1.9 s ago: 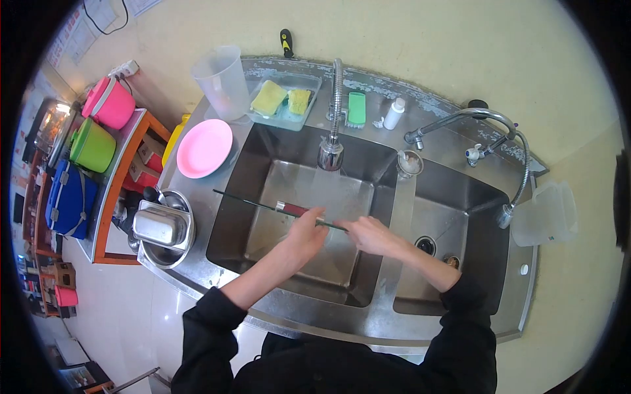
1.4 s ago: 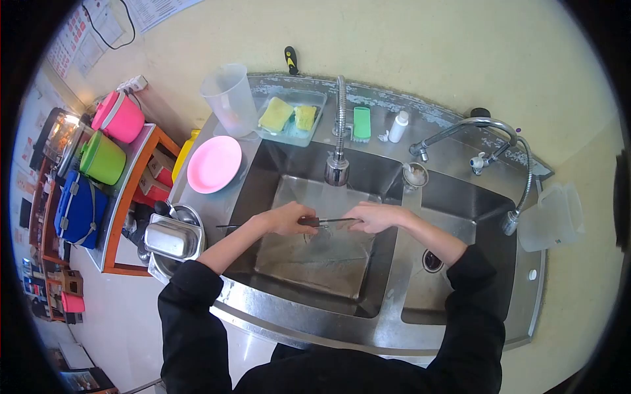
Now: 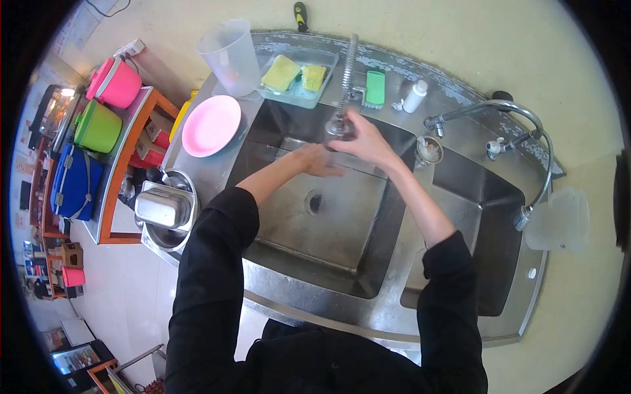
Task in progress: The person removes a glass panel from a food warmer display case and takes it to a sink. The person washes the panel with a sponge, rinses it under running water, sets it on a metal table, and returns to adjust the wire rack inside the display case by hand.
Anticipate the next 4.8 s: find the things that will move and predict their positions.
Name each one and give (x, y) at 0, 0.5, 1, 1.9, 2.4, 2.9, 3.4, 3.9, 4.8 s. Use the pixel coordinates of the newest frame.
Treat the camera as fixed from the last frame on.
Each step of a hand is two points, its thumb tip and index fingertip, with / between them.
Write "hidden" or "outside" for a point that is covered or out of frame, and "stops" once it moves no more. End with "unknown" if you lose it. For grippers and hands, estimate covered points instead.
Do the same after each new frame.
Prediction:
clear glass panel with handle: (315, 177) (319, 182) (322, 187) (311, 193) (301, 190) (304, 186) (312, 188) (316, 195) (309, 192)
flexible chrome faucet with spray head: (344, 103) (338, 103) (382, 106) (329, 105) (329, 105) (329, 105) (331, 105) (379, 109) (375, 107)
left hand: (340, 174)/(325, 166) (345, 171)/(322, 169) (340, 176)/(318, 172) (326, 183)/(320, 177) (327, 191)/(321, 182) (331, 188)/(314, 184) (333, 187)/(315, 183) (333, 191)/(315, 186) (329, 198)/(314, 191)
right hand: (331, 143)/(334, 116) (329, 144)/(333, 115) (388, 148)/(378, 123) (331, 196)/(332, 174) (320, 157)/(314, 162) (310, 126)/(310, 124) (330, 123)/(317, 128) (376, 138)/(365, 130) (365, 94)/(378, 97)

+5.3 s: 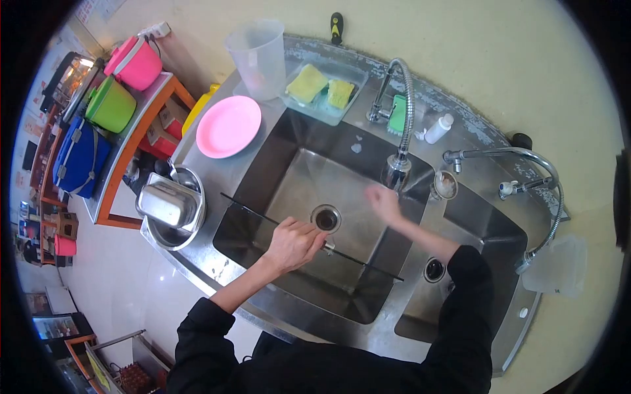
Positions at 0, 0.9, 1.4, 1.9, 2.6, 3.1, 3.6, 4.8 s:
clear glass panel with handle: (311, 244) (304, 269) (336, 267) (377, 325) (269, 343) (245, 230) (193, 263) (171, 267)
left hand: (324, 237)/(314, 241) (311, 278)/(309, 261) (337, 274)/(319, 246) (387, 337)/(293, 298) (235, 372)/(151, 340) (111, 299)/(99, 291) (81, 320)/(83, 321) (72, 331)/(74, 326)
right hand: (371, 193)/(370, 193) (348, 218)/(344, 215) (445, 289)/(443, 291) (302, 236)/(283, 233) (274, 231)/(268, 237) (321, 241)/(321, 243) (300, 246)/(297, 239) (308, 245)/(301, 232)

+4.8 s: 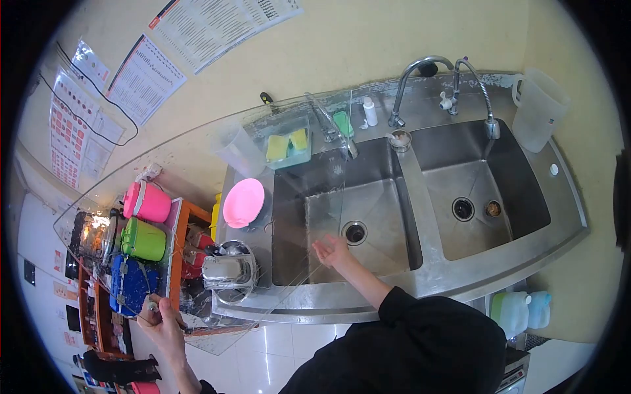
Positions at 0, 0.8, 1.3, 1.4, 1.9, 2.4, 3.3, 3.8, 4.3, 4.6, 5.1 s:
clear glass panel with handle: (232, 222) (232, 222) (216, 240) (208, 235) (190, 280) outside outside hidden hidden hidden hidden
left hand: (159, 296)/(161, 303) (162, 298)/(166, 306) (172, 293)/(173, 308) (170, 294)/(172, 308) (172, 325)/(174, 317) outside unknown
right hand: (335, 238)/(327, 235) (336, 240)/(328, 236) (334, 237)/(328, 236) (335, 237)/(330, 232) (344, 214)/(343, 227) (273, 303)/(284, 313) outside unknown

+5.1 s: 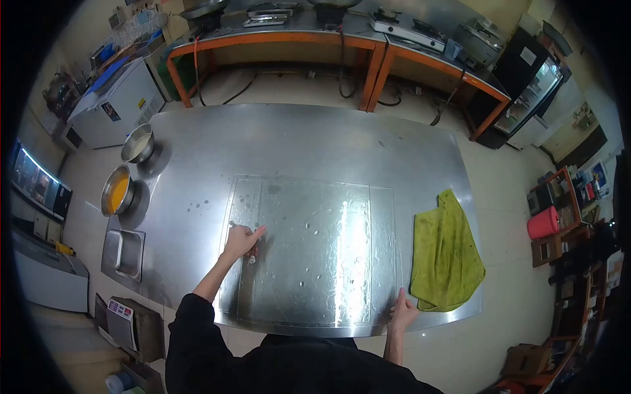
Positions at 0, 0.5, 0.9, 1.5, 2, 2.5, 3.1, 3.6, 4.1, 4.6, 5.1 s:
left hand: (264, 228)/(253, 246) (263, 226)/(251, 245) (260, 228)/(253, 243) (259, 225)/(252, 240) (259, 227)/(252, 242) (245, 224)/(240, 229) (404, 367)/(402, 366) (439, 382)/(438, 376) (499, 388)/(499, 385) (504, 379)/(501, 379) (518, 368)/(517, 366)
right hand: (403, 290)/(396, 303) (402, 287)/(394, 300) (399, 289)/(400, 294) (400, 293)/(396, 293) (404, 299)/(395, 298) (411, 318)/(410, 317) outside outside outside outside unknown

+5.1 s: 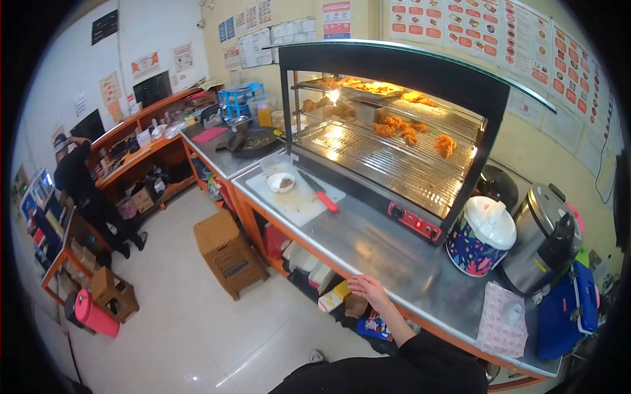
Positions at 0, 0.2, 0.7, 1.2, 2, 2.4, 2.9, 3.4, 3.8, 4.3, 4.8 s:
metal wire rack: (380, 158) (380, 158) (380, 158) (380, 158) (390, 158) (391, 151) stops
metal rack support bracket: hidden hidden hidden hidden hidden hidden (444, 188) (447, 203) (449, 199) (447, 195) (426, 187)
left hand: (259, 393)/(256, 393) (225, 317)/(222, 315) (278, 165)/(278, 162) (311, 145)/(314, 146) (362, 156)/(365, 154) (367, 151)/(370, 141) (369, 142)/(373, 136) stops
right hand: (359, 279)/(352, 278) (366, 238)/(361, 236) (400, 184)/(403, 184) (403, 189)/(412, 192) (420, 184)/(429, 183) (420, 181)/(430, 180) (432, 177)/(436, 178) (455, 199)/(455, 200) (457, 197)/(457, 198) (459, 189)/(459, 188) (427, 187)/(426, 185)

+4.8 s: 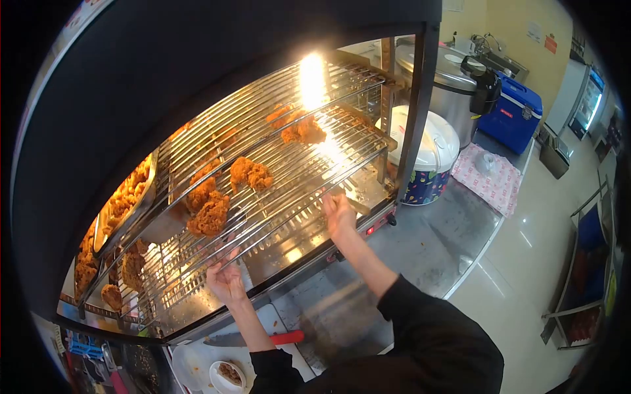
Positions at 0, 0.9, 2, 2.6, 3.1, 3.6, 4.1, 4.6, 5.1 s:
metal wire rack: (240, 212) (228, 225) (188, 240) (182, 226) (188, 221) (195, 220) (208, 215) (201, 218) (198, 218)
metal rack support bracket: (350, 202) (329, 303) (319, 323) stops
left hand: (219, 267)/(207, 244) (218, 275)/(204, 251) (226, 288)/(198, 262) (212, 255)/(194, 232) (195, 251)/(188, 231) (199, 250)/(189, 231) (206, 262)/(199, 246) (151, 301)/(152, 296) (142, 299)/(148, 298)
right hand: (339, 195)/(332, 193) (377, 276)/(365, 283) (329, 225)/(315, 190) (307, 211)/(297, 183) (307, 201)/(302, 179) (308, 198)/(301, 173) (313, 194)/(305, 182) (306, 197)/(299, 179) (306, 179)/(296, 173)

